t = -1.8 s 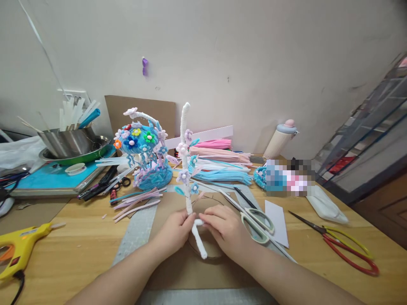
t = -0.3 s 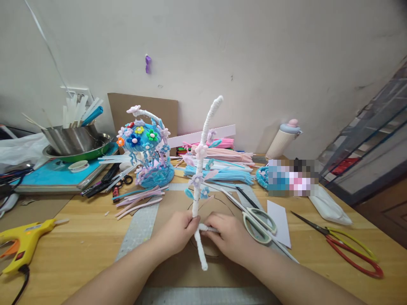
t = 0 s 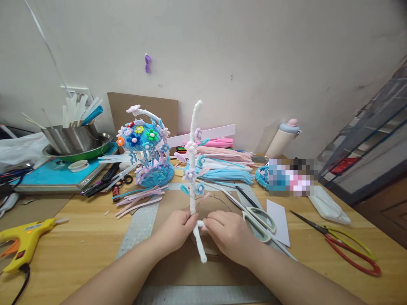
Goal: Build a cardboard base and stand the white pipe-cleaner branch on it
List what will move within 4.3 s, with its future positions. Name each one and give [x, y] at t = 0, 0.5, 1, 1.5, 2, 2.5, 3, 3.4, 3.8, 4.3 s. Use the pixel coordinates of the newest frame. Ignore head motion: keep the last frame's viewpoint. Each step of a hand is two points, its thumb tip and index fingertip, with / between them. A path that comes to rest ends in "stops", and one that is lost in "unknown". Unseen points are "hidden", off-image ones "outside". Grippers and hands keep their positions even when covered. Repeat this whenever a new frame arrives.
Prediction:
white pipe-cleaner branch with flowers: [192, 178] [202, 176] [162, 163] [194, 169] [206, 176] [196, 169] [232, 166] [242, 175] [234, 171] [213, 164]
left hand: [198, 214]/[195, 229] [202, 219]/[198, 233] [203, 219]/[198, 235] [200, 214]/[198, 229] [209, 215]/[203, 229] [216, 227]/[209, 239] [219, 221]/[223, 225] [215, 226]/[215, 234] [216, 228]/[218, 242] [213, 228]/[207, 234]
right hand: [206, 228]/[207, 232] [205, 230]/[210, 238] [199, 231]/[206, 246] [206, 213]/[204, 230] [204, 218]/[210, 227] [209, 218]/[205, 217] [213, 205]/[210, 205] [217, 215]/[209, 214] [218, 223]/[216, 223] [212, 216]/[212, 216]

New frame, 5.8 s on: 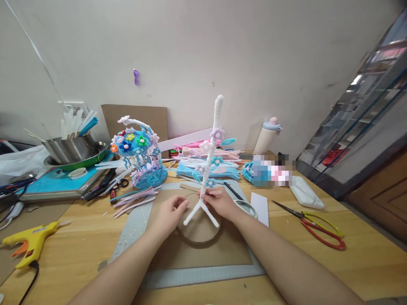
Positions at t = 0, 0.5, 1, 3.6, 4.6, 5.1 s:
white pipe-cleaner branch with flowers: [208, 165] [199, 168] [199, 169] [197, 166] [182, 168] [186, 166]
left hand: [191, 204]/[190, 204] [183, 209]/[189, 199] [188, 215]/[196, 203] [197, 193]/[196, 187] [193, 192]/[191, 188] [193, 192]/[191, 188]
right hand: [201, 195]/[197, 197] [193, 193]/[192, 191] [193, 194]/[194, 194] [188, 232]/[187, 207] [193, 215]/[187, 207] [194, 216]/[187, 207]

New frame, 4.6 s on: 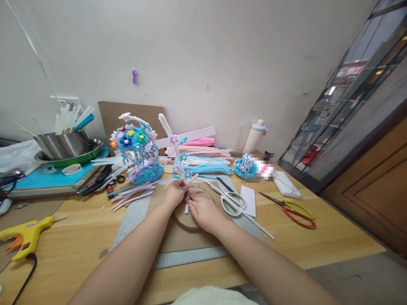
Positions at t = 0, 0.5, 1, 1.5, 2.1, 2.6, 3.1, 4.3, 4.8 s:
white pipe-cleaner branch with flowers: [179, 164] [183, 162] [189, 161] [189, 162] [188, 161] [188, 161] [189, 163] stops
left hand: [189, 186]/[187, 182] [189, 186]/[187, 182] [191, 187]/[188, 182] [184, 202]/[186, 196] [190, 211]/[195, 200] [188, 209]/[195, 199] [186, 203]/[196, 196] [183, 208]/[203, 199] [178, 211]/[201, 204]
right hand: [190, 205]/[184, 198] [191, 206]/[184, 199] [190, 205]/[183, 198] [191, 205]/[184, 200] [201, 197]/[197, 182] [202, 199]/[196, 200] [202, 200]/[195, 202] [208, 191]/[207, 190] [201, 194]/[195, 190]

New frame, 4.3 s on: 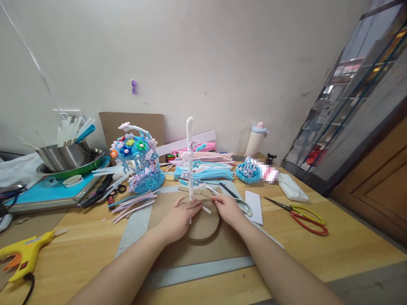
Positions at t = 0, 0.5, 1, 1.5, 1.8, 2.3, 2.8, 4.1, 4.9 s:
white pipe-cleaner branch with flowers: [191, 169] [192, 169] [193, 171] [198, 175] [201, 173] [210, 167] [199, 169] [194, 180] [193, 173]
left hand: [186, 218]/[206, 207] [180, 221]/[205, 213] [174, 215]/[185, 211] [178, 239]/[186, 227] [181, 234]/[187, 231] [191, 243]/[198, 217] [192, 243]/[200, 240] [212, 209]/[216, 212] [176, 213]/[176, 214]
right hand: [211, 198]/[210, 197] [204, 202]/[198, 198] [193, 199]/[192, 204] [192, 204]/[191, 208] [197, 199]/[194, 203] [202, 192]/[199, 195] [194, 199]/[190, 201] [198, 212]/[196, 216] [193, 203]/[193, 210]

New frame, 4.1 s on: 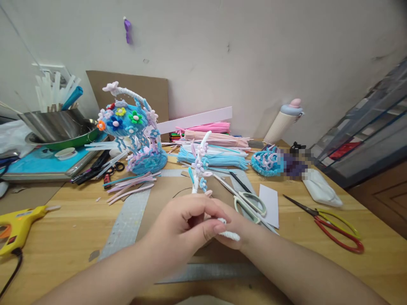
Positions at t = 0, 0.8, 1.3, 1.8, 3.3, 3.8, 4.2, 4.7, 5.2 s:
white pipe-cleaner branch with flowers: [200, 174] [199, 159] [196, 159] [213, 153] [203, 158] [203, 157] [204, 156] [204, 160] [196, 160]
left hand: [226, 223]/[231, 228] [174, 207]/[175, 207] [205, 264]/[212, 219] [178, 251]/[173, 192] [193, 249]/[187, 198] [207, 271]/[220, 224] [205, 266]/[220, 218] [203, 268]/[219, 216] [212, 258]/[218, 212]
right hand: [203, 228]/[198, 221] [195, 195]/[196, 202] [192, 190]/[192, 196] [200, 189]/[196, 192] [198, 193]/[195, 198] [197, 192]/[195, 196] [197, 191]/[196, 196] [211, 189]/[206, 196] [218, 203]/[209, 200]

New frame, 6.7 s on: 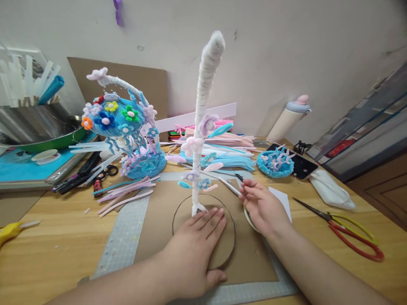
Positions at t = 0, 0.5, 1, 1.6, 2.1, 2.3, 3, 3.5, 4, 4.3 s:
white pipe-cleaner branch with flowers: [196, 159] [197, 160] [196, 159] [193, 160] [187, 159] [177, 161] [190, 157] [193, 154] [194, 154] [194, 159]
left hand: [222, 282]/[230, 220] [222, 282]/[229, 220] [222, 280]/[228, 220] [222, 244]/[211, 194] [199, 221]/[206, 224] [197, 221]/[200, 221] [198, 212]/[193, 209] [194, 212]/[196, 211] [196, 214]/[198, 213] [195, 207]/[195, 207]
right hand: [245, 187]/[247, 182] [246, 189]/[250, 184] [245, 189]/[248, 184] [224, 207]/[221, 206] [216, 215]/[215, 219] [210, 217]/[205, 216] [203, 211]/[195, 206] stops

